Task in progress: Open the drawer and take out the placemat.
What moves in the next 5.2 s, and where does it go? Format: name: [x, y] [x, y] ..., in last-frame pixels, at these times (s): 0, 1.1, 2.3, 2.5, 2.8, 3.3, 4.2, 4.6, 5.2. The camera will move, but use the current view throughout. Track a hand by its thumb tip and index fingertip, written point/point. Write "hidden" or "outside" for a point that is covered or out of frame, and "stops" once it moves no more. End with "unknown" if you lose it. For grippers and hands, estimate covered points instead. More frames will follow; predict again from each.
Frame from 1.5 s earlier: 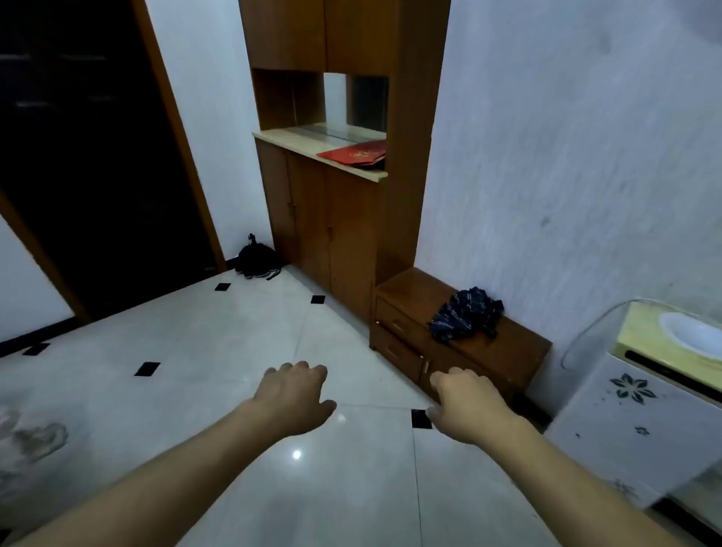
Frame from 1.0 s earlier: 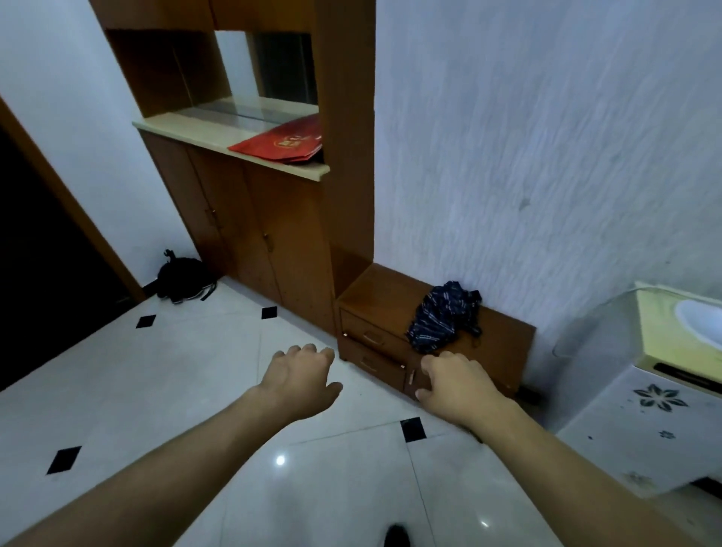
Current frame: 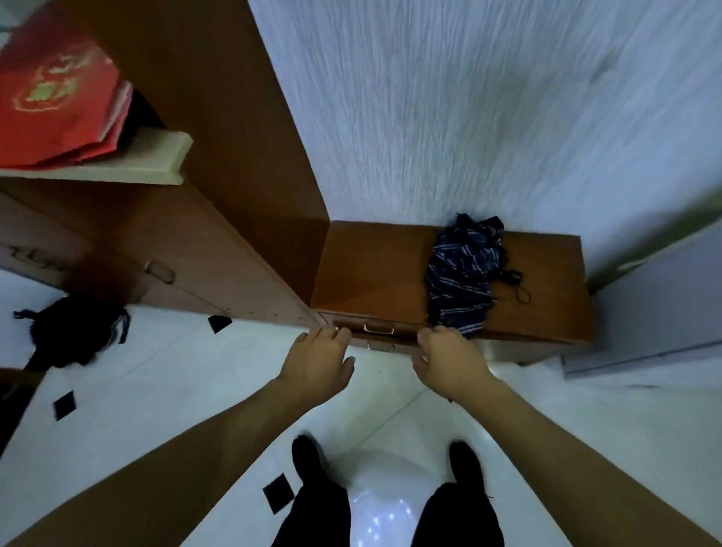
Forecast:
blue floral placemat: hidden hidden [368, 352] [368, 352] [372, 355] [376, 356] [361, 360] [358, 375] [363, 377]
left hand: [354, 355]/[346, 334] [364, 328]/[365, 332] [349, 413]/[351, 416] [339, 384]/[340, 384] [350, 372]/[336, 370] [341, 374]/[327, 370] [327, 375]/[331, 376] [317, 397]/[322, 394] [323, 384]/[327, 383]
right hand: [416, 352]/[423, 347] [388, 334]/[387, 335] [371, 425]/[371, 431] [384, 414]/[383, 423] [398, 385]/[397, 393] [398, 404]/[398, 413] [404, 382]/[401, 386] [392, 394]/[395, 389] [400, 390]/[405, 387]

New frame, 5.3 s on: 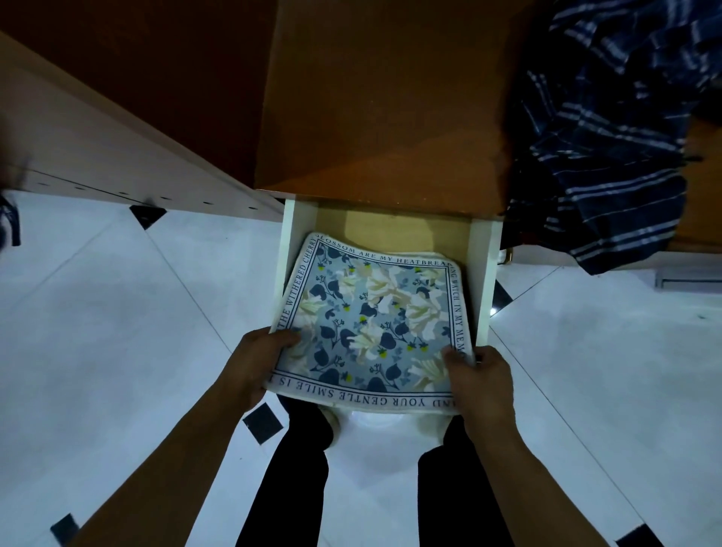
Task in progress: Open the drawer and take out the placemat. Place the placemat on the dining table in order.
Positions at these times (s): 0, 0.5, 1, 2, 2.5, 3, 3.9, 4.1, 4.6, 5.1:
blue floral placemat: [373, 326] [378, 349] outside hidden hidden hidden hidden hidden outside outside
left hand: [298, 338]/[306, 335] [301, 366]/[303, 355] outside unknown
right hand: [449, 347]/[454, 350] [453, 365]/[447, 369] outside unknown

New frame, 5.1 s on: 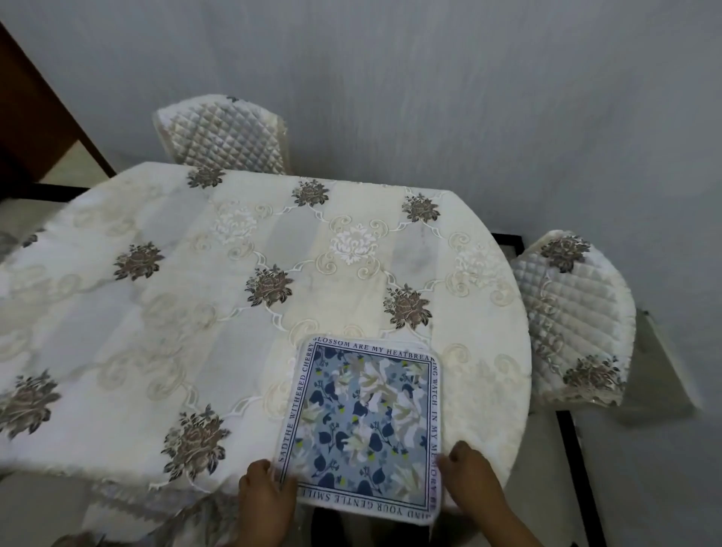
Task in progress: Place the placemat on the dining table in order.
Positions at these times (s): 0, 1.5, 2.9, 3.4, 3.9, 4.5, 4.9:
blue floral placemat: [363, 426] [413, 362] [467, 265] [456, 279] stops
left hand: [295, 483]/[273, 480] [416, 448]/[423, 461] [494, 297]/[508, 298] [478, 309]/[484, 309] [494, 287]/[470, 286] [472, 301]/[447, 304] [407, 276]/[383, 280]
right hand: [438, 452]/[453, 468] [505, 298]/[513, 309] [510, 229]/[519, 233] [499, 240]/[511, 232] [501, 272]/[476, 267] [475, 258]/[450, 251] [420, 267]/[394, 265]

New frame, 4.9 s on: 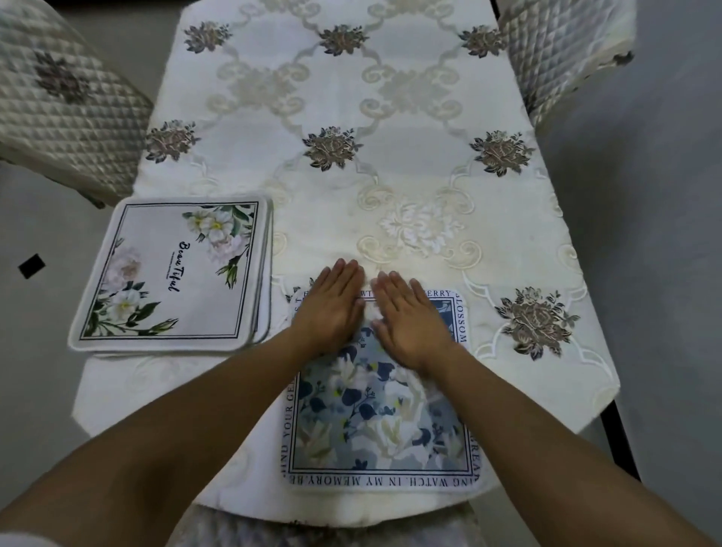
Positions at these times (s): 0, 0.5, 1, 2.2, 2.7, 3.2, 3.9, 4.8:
white placemat with corner flowers: [175, 271] [175, 271] [175, 271] [191, 279] [204, 289] [142, 226] [186, 78] [216, 91]
left hand: [360, 297]/[355, 269] [332, 397]/[310, 353] [321, 458]/[292, 407] [19, 243]/[38, 246] [142, 197]/[150, 197] [83, 121]/[66, 113] outside [189, 78]/[211, 60]
right hand: [377, 315]/[382, 279] [438, 414]/[459, 370] [421, 447]/[446, 423] [132, 373]/[121, 387] [152, 331]/[134, 347] [46, 234]/[79, 263] [147, 93]/[141, 106] [179, 51]/[213, 68]

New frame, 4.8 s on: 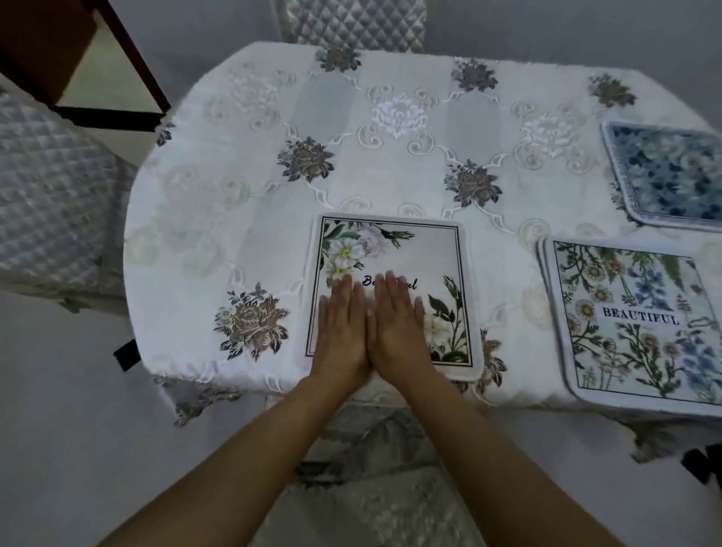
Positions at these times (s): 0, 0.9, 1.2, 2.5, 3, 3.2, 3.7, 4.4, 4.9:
wildflower BEAUTIFUL placemat: [643, 323] [643, 323] [643, 323] [643, 323] [608, 324] [604, 324] [619, 322] [460, 364] outside
left hand: [367, 327]/[352, 288] [360, 301]/[344, 263] [374, 235]/[365, 207] [436, 359]/[431, 341] [586, 344]/[559, 337] [590, 337]/[579, 348] [608, 322]/[601, 334] [381, 489]/[389, 527] unknown
right hand: [369, 310]/[382, 277] [413, 291]/[418, 259] [379, 234]/[380, 209] [692, 419]/[688, 430] outside outside outside [643, 362]/[658, 397] outside

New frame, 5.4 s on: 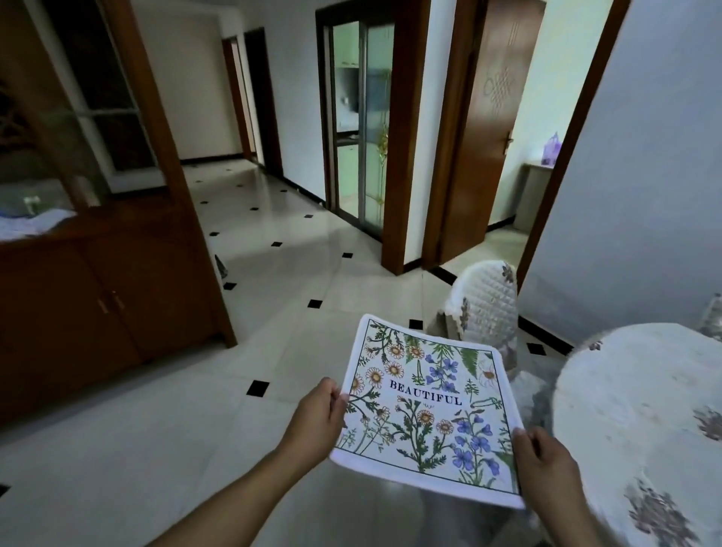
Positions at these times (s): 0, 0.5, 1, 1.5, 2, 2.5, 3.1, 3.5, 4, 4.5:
wildflower BEAUTIFUL placemat: [425, 406] [417, 287] [491, 295] [582, 336] [629, 377] stops
left hand: [345, 390]/[340, 405] [366, 271]/[361, 279] [473, 254]/[465, 256] [584, 294]/[577, 295] [629, 339]/[631, 338] [601, 315]/[628, 319] [611, 347]/[642, 353] [632, 351]/[662, 361] [690, 392]/outside [654, 358]/[669, 369]
right hand: [517, 431]/[522, 462] [472, 303]/[466, 320] [498, 327]/[486, 328] [574, 361]/[559, 362] [605, 382]/[598, 385] [590, 323]/[613, 336] [607, 364]/[632, 382] [622, 364]/[646, 392] [681, 396]/[716, 416] [630, 402]/[638, 424]

